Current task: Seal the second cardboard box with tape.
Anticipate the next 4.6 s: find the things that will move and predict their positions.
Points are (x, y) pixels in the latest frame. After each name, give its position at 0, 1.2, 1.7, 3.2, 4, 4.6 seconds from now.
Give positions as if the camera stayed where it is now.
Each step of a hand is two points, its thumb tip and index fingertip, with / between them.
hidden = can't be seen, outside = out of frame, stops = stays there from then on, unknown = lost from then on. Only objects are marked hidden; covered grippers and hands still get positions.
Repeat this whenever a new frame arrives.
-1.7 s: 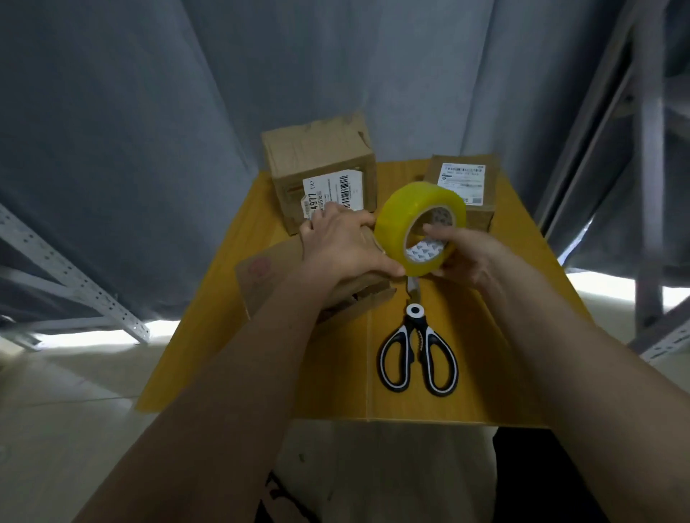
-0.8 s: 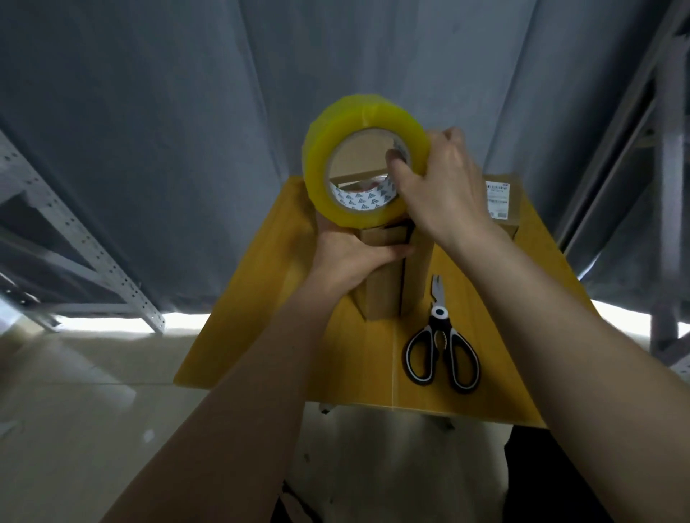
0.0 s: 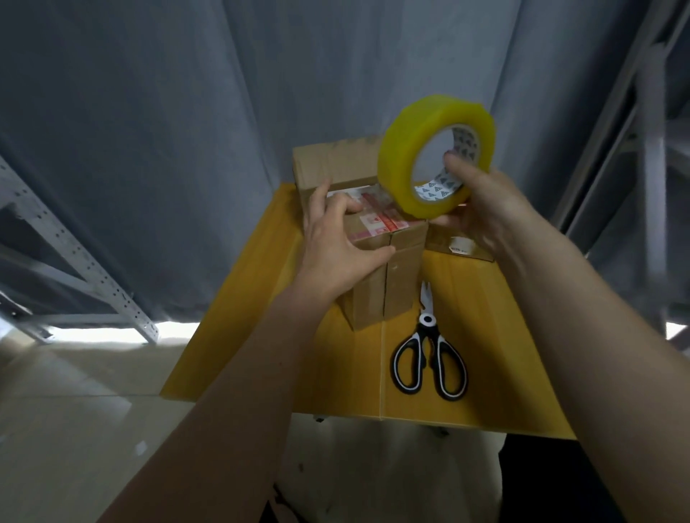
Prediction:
oblong cardboard box with red print: (377, 257) (384, 258) (386, 257) (320, 271) (306, 279) (304, 278)
yellowish roll of packing tape: (437, 156) (469, 152) (472, 203) (401, 264) (388, 258) (387, 258)
black and white scissors: (428, 340) (428, 340) (428, 340) (429, 343) (442, 298) (425, 292)
left hand: (394, 251)/(363, 213) (416, 237)/(365, 164) (412, 236)/(369, 162) (379, 232)/(397, 223) (357, 232)/(372, 215) (351, 248)/(340, 200)
right hand: (438, 160)/(439, 166) (470, 147)/(470, 156) (465, 203)/(469, 206) (402, 338)/(424, 321) (427, 299)/(431, 299) (430, 269)/(381, 294)

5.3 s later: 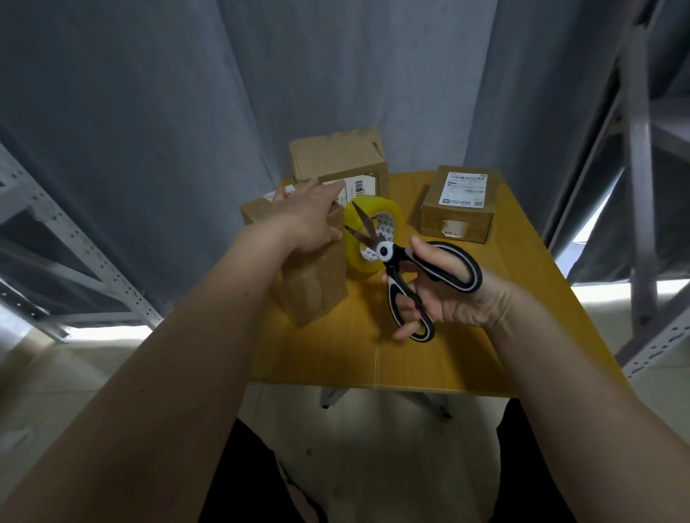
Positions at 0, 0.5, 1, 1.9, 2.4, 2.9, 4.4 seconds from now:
oblong cardboard box with red print: (299, 259) (356, 289) stops
yellowish roll of packing tape: (373, 234) (369, 229) (370, 227) (358, 145) (339, 137) (374, 129) (414, 186)
black and white scissors: (408, 266) (381, 240) (381, 236) (415, 264) stops
left hand: (343, 231)/(342, 173) (362, 206)/(348, 167) (383, 220)/(340, 201) (344, 132)/(329, 151) (328, 128)/(320, 148) (349, 115)/(343, 136) (320, 209)/(331, 226)
right hand: (405, 244)/(379, 282) (386, 211)/(356, 261) (380, 220)/(360, 260) (401, 257)/(422, 261) (327, 215)/(323, 211) (379, 156)/(374, 154) (417, 210)/(413, 200)

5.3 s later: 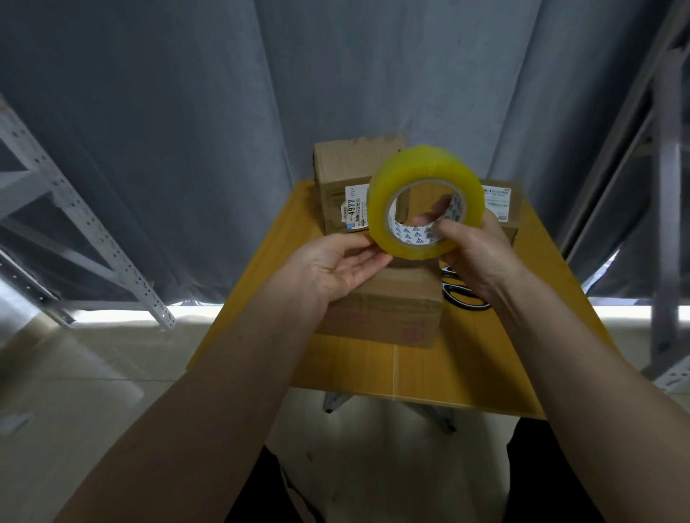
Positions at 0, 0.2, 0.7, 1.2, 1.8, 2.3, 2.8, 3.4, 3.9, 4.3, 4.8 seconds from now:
yellowish roll of packing tape: (425, 203) (419, 206) (429, 209) (398, 205) (379, 216) (377, 224) (372, 225) (372, 225) (369, 225) (371, 223) (394, 223)
left hand: (382, 246)/(378, 238) (380, 248)/(377, 245) (348, 237)/(352, 233) (316, 223)/(314, 227) (298, 234)/(302, 250) (309, 249)/(307, 264) (312, 257)/(314, 271) (309, 277)/(318, 279) (356, 310)/(342, 238) (362, 305)/(338, 234) (360, 306)/(334, 221)
right hand: (423, 234)/(429, 214) (422, 235)/(420, 210) (438, 226)/(439, 204) (406, 209)/(419, 194) (397, 207)/(404, 208) (391, 218)/(402, 215) (387, 219)/(399, 218) (387, 216)/(400, 218) (381, 233)/(392, 220) (386, 227)/(391, 211) (408, 227)/(413, 212)

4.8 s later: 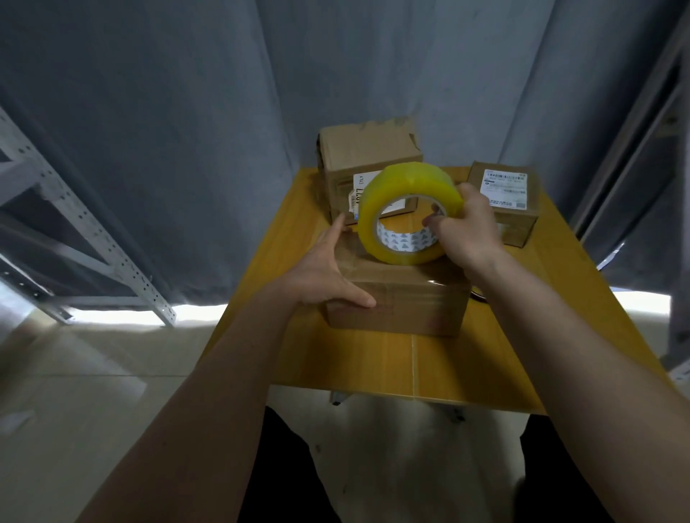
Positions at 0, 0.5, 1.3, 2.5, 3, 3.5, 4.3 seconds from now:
yellowish roll of packing tape: (411, 213) (453, 217) (464, 213) (491, 212) (520, 234) (504, 257) (509, 260)
left hand: (376, 303)/(345, 212) (376, 303)/(347, 214) (378, 307)/(353, 211) (440, 307)/(422, 235) (431, 305)/(414, 228) (427, 304)/(422, 225) (383, 284)/(343, 238)
right hand: (426, 217)/(432, 201) (468, 217)/(471, 196) (476, 212)/(474, 204) (495, 215)/(487, 216) (521, 233)/(522, 226) (497, 260)/(502, 256) (463, 270)/(443, 236)

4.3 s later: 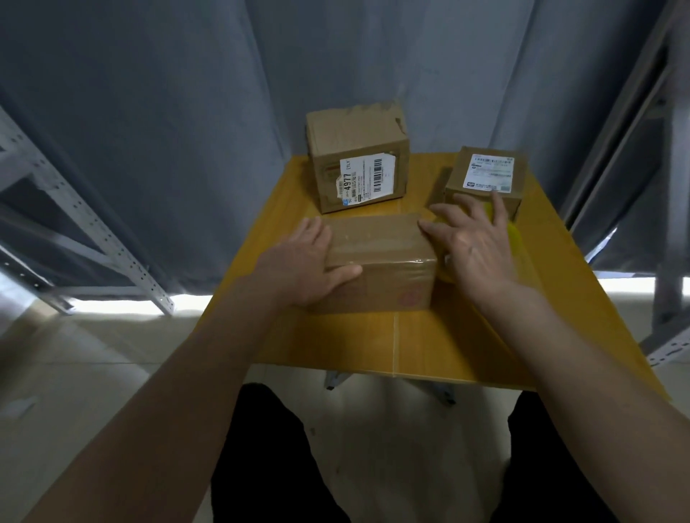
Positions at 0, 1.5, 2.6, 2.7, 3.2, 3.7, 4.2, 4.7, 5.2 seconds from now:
oblong cardboard box with red print: (369, 264) (311, 270) (302, 284) (302, 286) (304, 286) (301, 296) stops
yellowish roll of packing tape: (485, 239) (428, 242) stops
black and white scissors: (458, 253) (458, 253) (482, 256) (482, 240) (460, 295) (422, 310) (412, 296) (407, 288) (411, 299)
left hand: (363, 265)/(327, 221) (387, 279)/(394, 219) (382, 280)/(386, 220) (382, 280)/(387, 220) (385, 277)/(383, 224) (379, 282)/(385, 222) stops
right hand: (443, 251)/(424, 218) (445, 244)/(428, 189) (473, 272)/(477, 266) (471, 260)/(465, 249) (446, 286)/(418, 313) (396, 295)/(394, 324) (387, 278)/(387, 315) (383, 267)/(382, 306) (380, 290)/(391, 314)

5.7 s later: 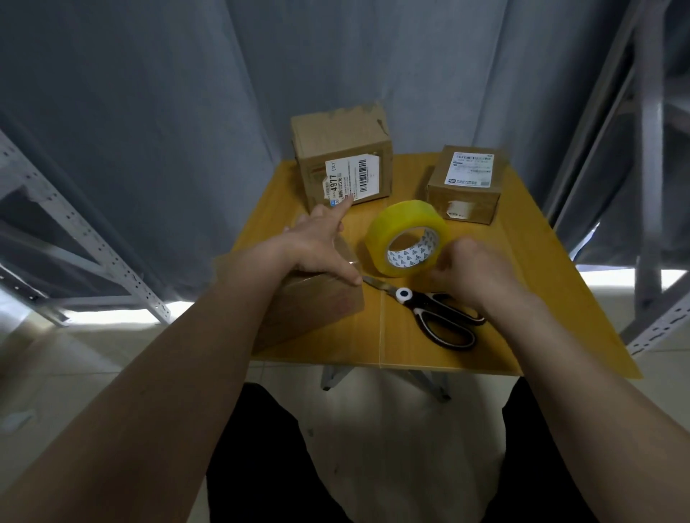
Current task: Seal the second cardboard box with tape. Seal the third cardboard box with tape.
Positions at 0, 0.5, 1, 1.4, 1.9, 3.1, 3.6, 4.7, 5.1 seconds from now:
oblong cardboard box with red print: (292, 290) (292, 288) (295, 282) (293, 282) (293, 281) (358, 181) (408, 130) (463, 129) (457, 126)
yellowish roll of packing tape: (408, 238) (422, 225) (424, 243) stops
left hand: (361, 279)/(351, 191) (363, 275)/(350, 190) (366, 273)/(352, 192) (371, 281)/(356, 233) (370, 279)/(339, 207) (320, 165)/(364, 179) (392, 197)/(343, 112) (438, 141)/(425, 89) (306, 149)/(287, 150)
right hand: (428, 271)/(441, 262) (443, 218)/(459, 213) (440, 229)/(458, 234) (308, 191)/(325, 182) (326, 194)/(310, 215) (382, 196)/(403, 171) (398, 159)/(434, 153) (480, 118)/(504, 123) (381, 155)/(393, 134)

